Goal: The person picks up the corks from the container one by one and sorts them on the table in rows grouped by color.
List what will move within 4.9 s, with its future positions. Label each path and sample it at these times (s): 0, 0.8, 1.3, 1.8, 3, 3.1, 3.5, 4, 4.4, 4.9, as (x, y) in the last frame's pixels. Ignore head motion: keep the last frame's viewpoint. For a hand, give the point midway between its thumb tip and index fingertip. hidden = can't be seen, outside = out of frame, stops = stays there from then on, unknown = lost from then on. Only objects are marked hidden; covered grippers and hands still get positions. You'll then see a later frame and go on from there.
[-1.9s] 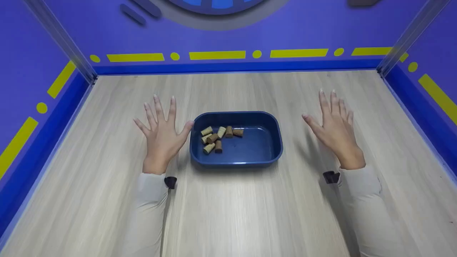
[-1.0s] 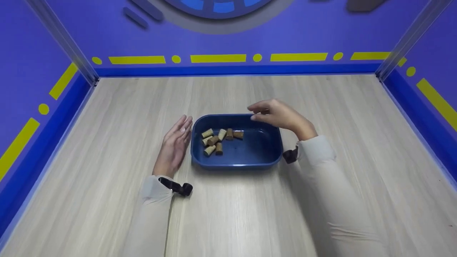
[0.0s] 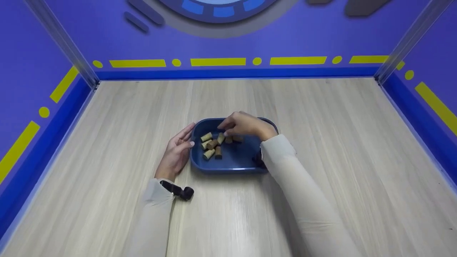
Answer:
light tan cork: (221, 138) (220, 141) (220, 140) (220, 141) (220, 142) (221, 141) (227, 137) (243, 125) (256, 122) (273, 119)
right hand: (225, 134) (221, 142) (221, 143) (222, 144) (222, 144) (223, 143) (229, 140) (244, 129) (257, 125) (276, 122)

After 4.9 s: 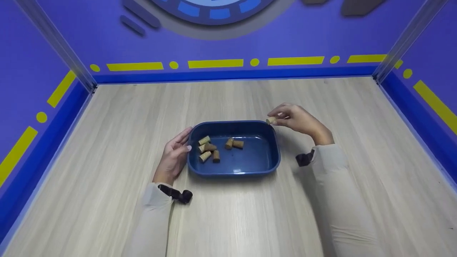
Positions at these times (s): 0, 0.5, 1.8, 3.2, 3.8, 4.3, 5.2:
light tan cork: (271, 120) (285, 123) (289, 130) (283, 130) (286, 130) stops
right hand: (274, 123) (286, 124) (290, 130) (285, 130) (288, 130) (290, 126) (278, 117)

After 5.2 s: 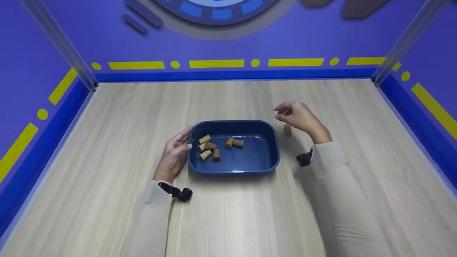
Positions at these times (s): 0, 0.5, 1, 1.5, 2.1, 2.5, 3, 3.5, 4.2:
light tan cork: (204, 139) (204, 139) (204, 139) (204, 139) (204, 139) (204, 140) (212, 144) (216, 144) (229, 132)
right hand: (278, 117) (257, 117) (231, 126) (217, 136) (212, 139) (211, 142) (214, 148) (217, 147) (233, 135)

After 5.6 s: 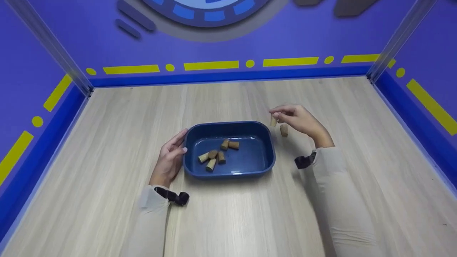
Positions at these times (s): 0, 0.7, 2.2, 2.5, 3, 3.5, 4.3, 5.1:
light tan cork: (273, 120) (289, 124) (293, 130) stops
right hand: (274, 117) (288, 125) (294, 132) (294, 132) (295, 127) (284, 120) (241, 127) (210, 149)

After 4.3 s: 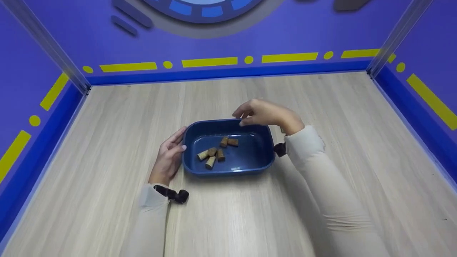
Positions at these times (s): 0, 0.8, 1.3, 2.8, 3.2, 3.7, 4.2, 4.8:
light tan cork: (203, 154) (203, 154) (203, 155) (206, 147) (214, 135) (232, 123) (252, 120) (276, 119)
right hand: (240, 124) (209, 146) (205, 154) (209, 150) (216, 139) (234, 128) (254, 124) (278, 123)

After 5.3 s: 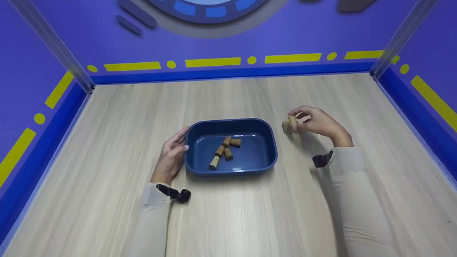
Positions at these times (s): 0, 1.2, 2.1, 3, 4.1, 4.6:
light tan cork: (293, 123) (304, 126) stops
right hand: (294, 125) (307, 128) (306, 128) (297, 117) (244, 128) (221, 142)

